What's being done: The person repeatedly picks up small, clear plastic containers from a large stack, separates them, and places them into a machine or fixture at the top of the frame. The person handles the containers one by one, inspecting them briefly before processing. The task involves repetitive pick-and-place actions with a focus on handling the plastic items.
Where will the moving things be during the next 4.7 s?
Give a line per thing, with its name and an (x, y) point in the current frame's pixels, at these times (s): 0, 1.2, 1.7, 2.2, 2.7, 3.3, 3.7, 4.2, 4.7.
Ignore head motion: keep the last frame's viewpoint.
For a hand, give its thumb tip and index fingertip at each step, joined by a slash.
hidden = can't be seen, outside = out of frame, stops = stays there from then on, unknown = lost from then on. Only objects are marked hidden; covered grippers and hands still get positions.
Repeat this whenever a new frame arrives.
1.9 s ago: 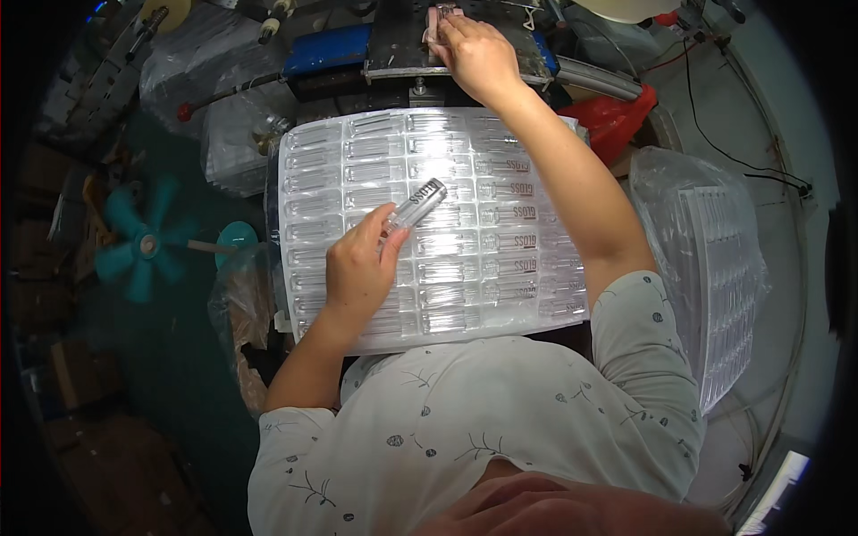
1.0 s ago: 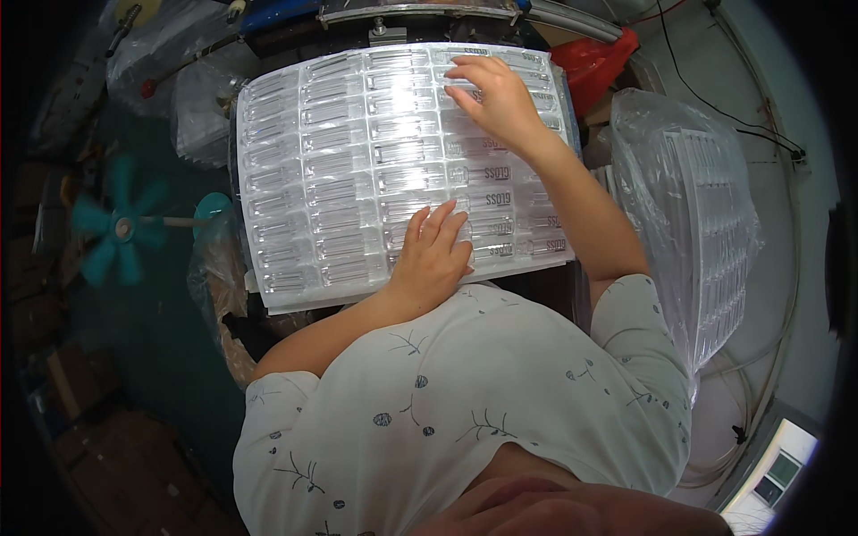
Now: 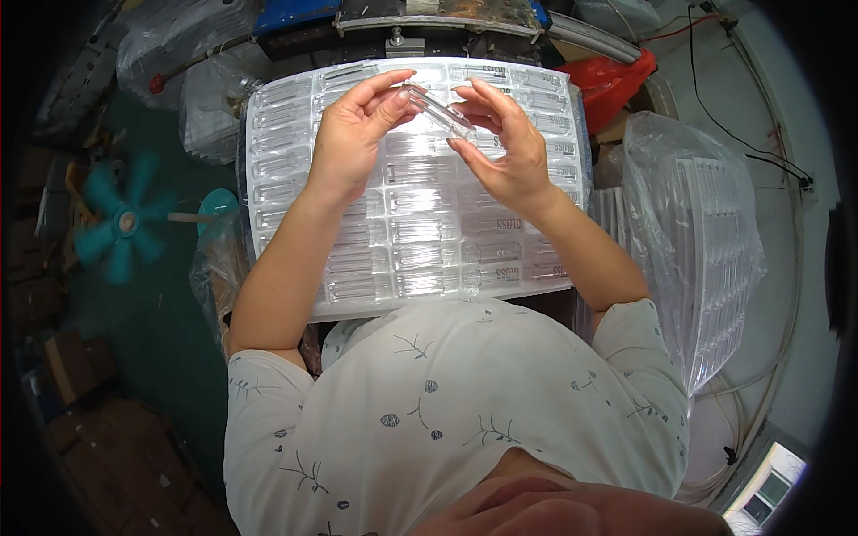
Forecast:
clear plastic tube: hidden outside outside (413, 57) (411, 64) stops
clear plastic tube: (437, 110) (457, 77) outside outside outside outside outside outside outside
clear plastic tube: (413, 92) (413, 92) (413, 92) (413, 92) (415, 88) (431, 71) (446, 75) (445, 78) outside
left hand: (404, 94)/(410, 74) (419, 32)/(417, 46) (372, 7)/outside (395, 65)/(391, 54) (390, 78)/(388, 65) (399, 52)/(416, 42) (407, 43)/(430, 41) (445, 60)/(441, 51) outside
right hand: (450, 141)/(471, 81) (471, 106)/(483, 80) outside (455, 25)/outside (434, 97)/(436, 78) (439, 91)/(451, 55) (454, 107)/(479, 56) (453, 112)/(464, 77) (490, 14)/outside

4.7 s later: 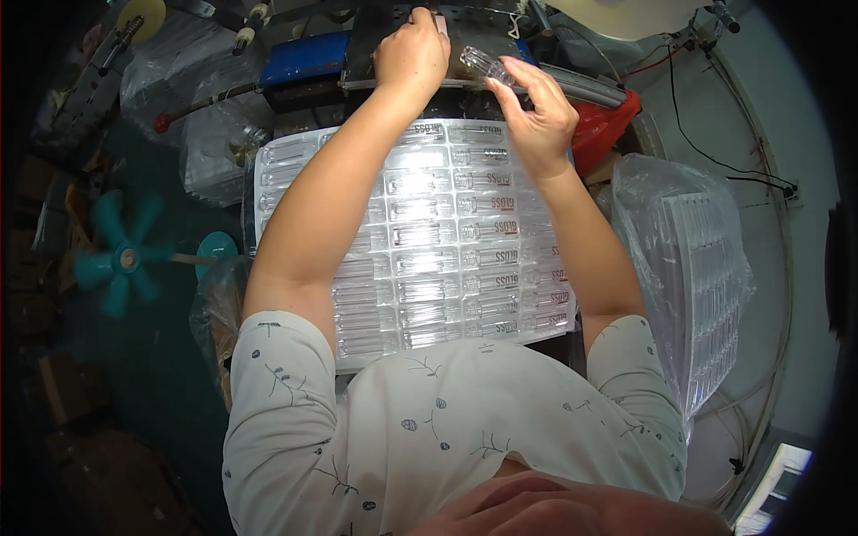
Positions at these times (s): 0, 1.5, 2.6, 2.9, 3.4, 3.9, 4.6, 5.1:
clear plastic tube: (432, 16) hidden hidden hidden (420, 153) stops
clear plastic tube: (489, 68) (431, 41) (431, 41) (431, 41) (431, 41) (369, 78) (422, 175) hidden
clear plastic tube: (417, 162) (428, 150) (448, 146) (447, 151) (478, 115) (430, 32) (429, 49) (429, 49)
clear plastic tube: (417, 186) (417, 186) (417, 186) (417, 186) (417, 186) (417, 186) (417, 186) (420, 167)
left hand: (440, 37)/(417, 20) (396, 148)/(397, 131) (429, 123)/(427, 107) (432, 122)/(430, 106) (420, 65)/(410, 62) (360, 93)/(341, 72) (397, 186)/(399, 173) (406, 174)/(409, 143)
right hand: (492, 81)/(505, 67) (436, 166)/(444, 142) (455, 183)/(486, 119) (452, 188)/(484, 122) (489, 135)/(502, 110) (431, 55)/(434, 39) (454, 187)/(455, 172) (430, 199)/(433, 166)

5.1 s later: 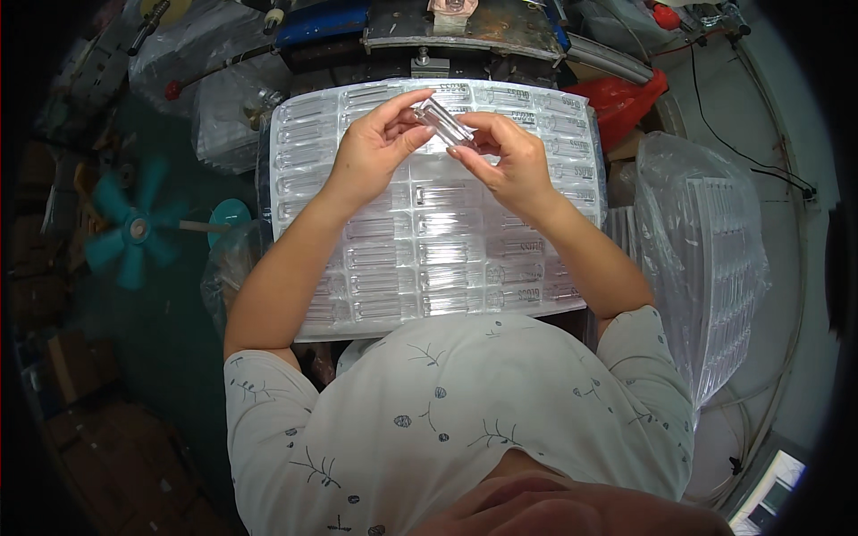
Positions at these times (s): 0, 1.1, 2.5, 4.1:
clear plastic tube: (453, 5) (453, 5) (389, 32) (446, 166)
clear plastic tube: (444, 123) (461, 131) outside hidden
clear plastic tube: (444, 196) (444, 196) (444, 196) (468, 136)
left hand: (429, 131)/(432, 100) (459, 107)/(446, 94) (384, 52)/(364, 32) (441, 120)/(447, 95)
right hand: (453, 157)/(458, 124) (463, 172)/(492, 109) (451, 9)/outside (484, 168)/(499, 116)

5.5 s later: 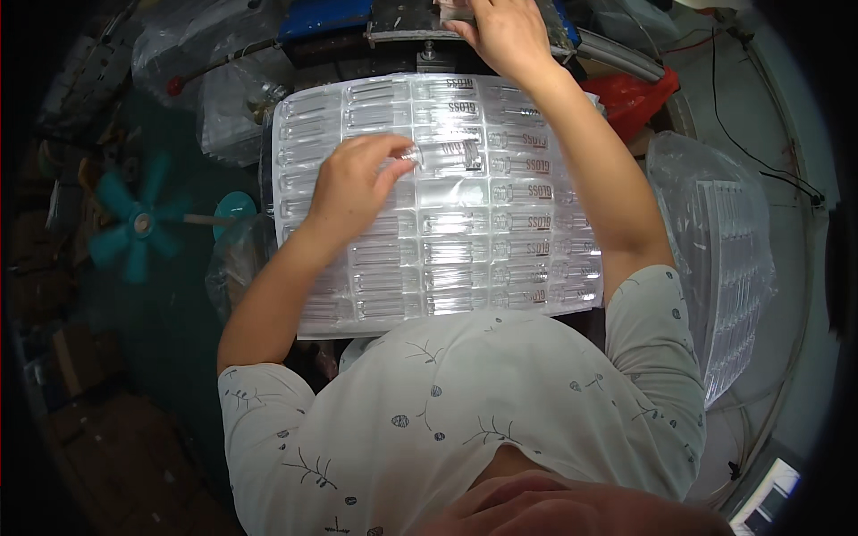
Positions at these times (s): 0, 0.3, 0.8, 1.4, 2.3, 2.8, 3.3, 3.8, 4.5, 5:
clear plastic tube: (444, 155) (453, 191) stops
clear plastic tube: (456, 9) hidden hidden hidden outside outside (445, 152) (457, 218) stops
clear plastic tube: (452, 224) (452, 224) (467, 188) (474, 153) (481, 160) (536, 28) hidden hidden hidden hidden
clear plastic tube: (453, 253) (453, 253) (453, 253) (453, 253) (453, 253) (453, 253) (453, 253) (453, 253) (478, 193) (476, 164)
left hand: (405, 163)/(403, 136) (425, 201)/(430, 186) (413, 179)/(417, 153) (451, 148)/(454, 111) (472, 124)/(465, 141) outside (406, 170)/(403, 148) (426, 231)/(431, 214) (441, 193)/(442, 154) (453, 156)/(454, 120)
right hand: (460, 22)/outside (493, 132)/(500, 113) (476, 214)/(485, 188) (483, 190)/(505, 134) (499, 182)/(506, 156) (531, 37)/(544, 23) (459, 15)/outside (489, 229)/(490, 210) (489, 221)/(493, 197) (487, 208)/(509, 150)

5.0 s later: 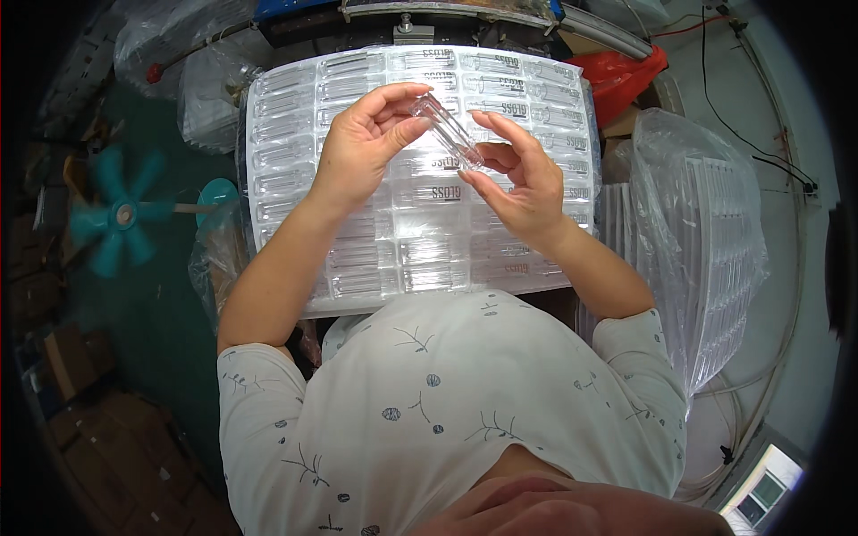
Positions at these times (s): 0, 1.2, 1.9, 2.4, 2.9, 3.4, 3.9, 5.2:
clear plastic tube: hidden (379, 1) (434, 221) stops
clear plastic tube: (449, 130) outside hidden hidden hidden hidden hidden (434, 247)
clear plastic tube: (432, 249) (432, 249) (432, 249) (431, 249) (443, 194) (450, 190) (452, 190) hidden
left hand: (425, 123)/(427, 87) (386, 18)/outside (404, 228)/(409, 211) (404, 230)/(406, 215) (436, 206)/(426, 157) (440, 190)/(434, 146) (439, 182)/(439, 152) (418, 258)/(418, 234)
right hand: (462, 176)/(484, 115) outside (468, 96)/(469, 77) (453, 266)/(449, 246) (455, 232)/(467, 195) (459, 232)/(484, 177) (460, 232)/(475, 191) (441, 4)/outside

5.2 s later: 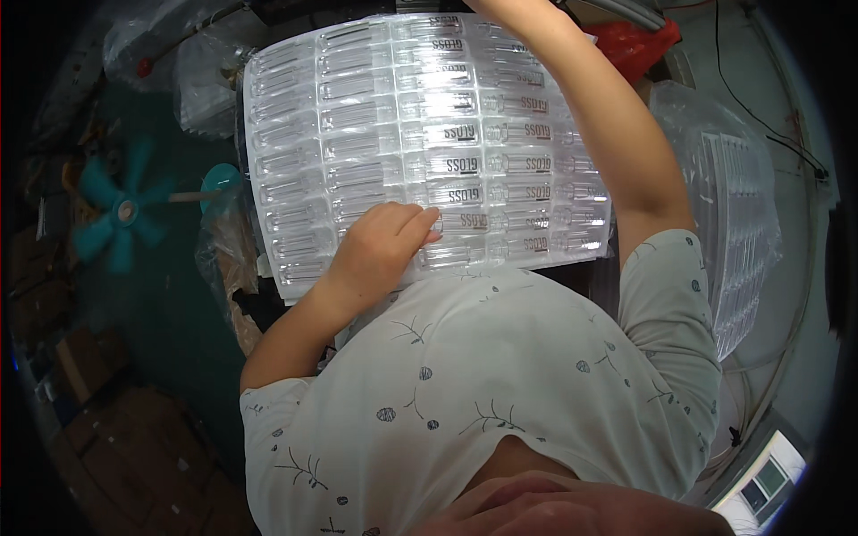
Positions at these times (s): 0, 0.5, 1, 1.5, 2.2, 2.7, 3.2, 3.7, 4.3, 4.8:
clear plastic tube: hidden hidden hidden hidden hidden hidden hidden hidden outside (376, 145)
clear plastic tube: (453, 255) (447, 254) (463, 212) (449, 189) (457, 190) (458, 188) (457, 190) (458, 190) outside outside
left hand: (434, 234)/(433, 208) (423, 237)/(424, 220) (428, 229)/(425, 185) (439, 196)/(422, 148) (454, 186)/(436, 143) (457, 180)/(441, 141) (453, 177)/(438, 140) (449, 147)/(452, 153) outside (373, 178)/(355, 146)
right hand: outside (476, 254)/(477, 236) (475, 239)/(482, 209) (468, 225)/(490, 158) (474, 231)/(480, 171) (475, 232)/(475, 173) (471, 233)/(477, 172) (475, 222)/(467, 200) (533, 8)/outside outside

